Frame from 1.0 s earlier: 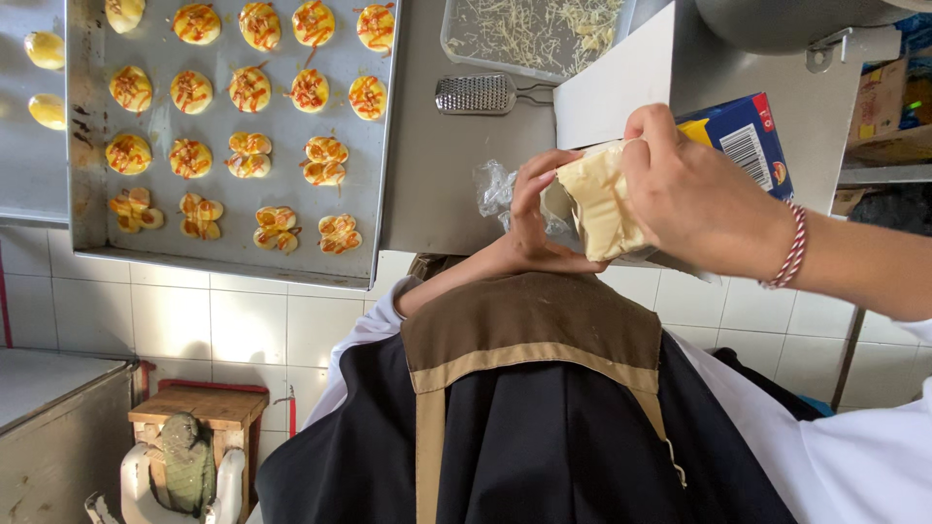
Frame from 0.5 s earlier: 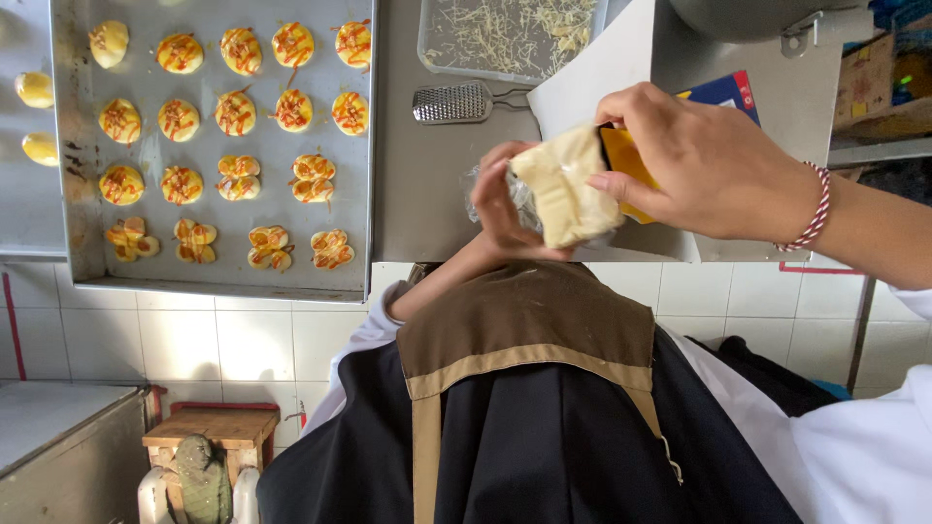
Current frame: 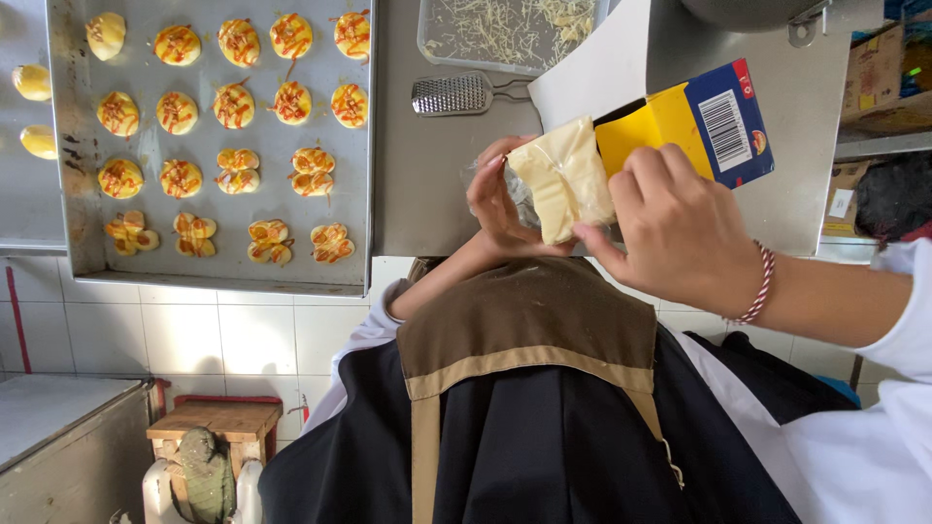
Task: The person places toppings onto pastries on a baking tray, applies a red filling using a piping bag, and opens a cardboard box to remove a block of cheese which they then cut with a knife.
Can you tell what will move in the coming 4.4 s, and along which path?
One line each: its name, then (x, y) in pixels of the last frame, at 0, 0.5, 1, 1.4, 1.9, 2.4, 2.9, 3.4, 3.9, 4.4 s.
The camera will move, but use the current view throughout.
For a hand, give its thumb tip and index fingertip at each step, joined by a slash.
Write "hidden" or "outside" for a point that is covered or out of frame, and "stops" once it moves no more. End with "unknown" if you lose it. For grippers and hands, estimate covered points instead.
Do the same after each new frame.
pale yellow cheese block in plastic wrap: (562, 179) (572, 173) (576, 169) (566, 171) (550, 169) (559, 165) (572, 167) (570, 154) (567, 146) (570, 167)
blue and yellow cardboard cheese box: (648, 135) (655, 128) (654, 118) (644, 143) (630, 146) (646, 135) (674, 95) (667, 168) (667, 151) (671, 183)
left hand: (584, 231)/(496, 160) (594, 226)/(494, 158) (594, 232)/(507, 129) (585, 226)/(520, 125) (560, 227)/(507, 123) (567, 220)/(517, 112) (582, 220)/(505, 102) (590, 205)/(510, 105) (586, 199)/(511, 97) (596, 217)/(506, 104)
right hand: (578, 248)/(634, 207) (600, 209)/(620, 200) (627, 191)/(641, 201) (624, 220)/(637, 210) (646, 232)/(652, 242) (641, 190)/(653, 190) (605, 200)/(537, 109) (607, 204)/(516, 117) (613, 176)/(497, 94) (601, 235)/(502, 154)

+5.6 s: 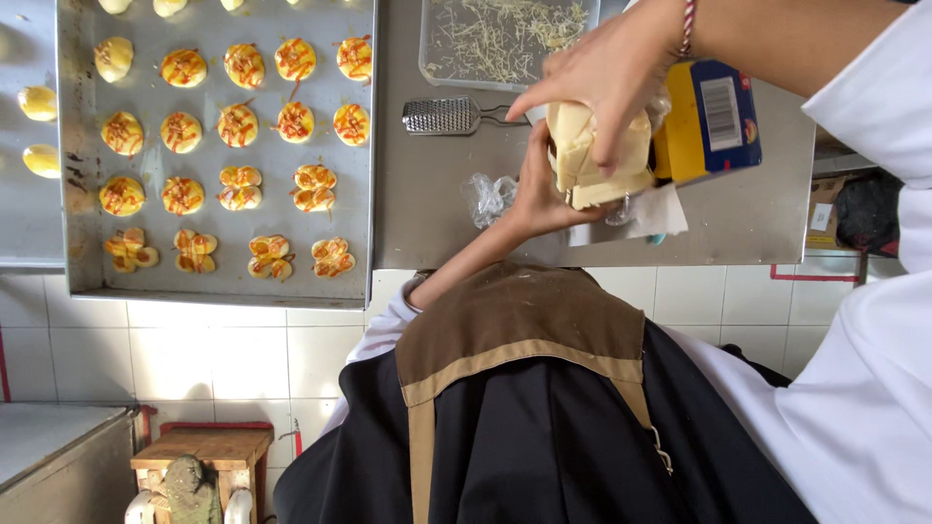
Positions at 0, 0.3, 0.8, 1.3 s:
pale yellow cheese block in plastic wrap: (600, 148) (581, 148) (609, 137) (616, 153)
blue and yellow cardboard cheese box: (674, 138) (637, 190) (688, 108) (692, 151)
right hand: (615, 168)/(517, 112) (603, 194)/(550, 205) (615, 203)/(593, 210) (606, 122)/(576, 147)

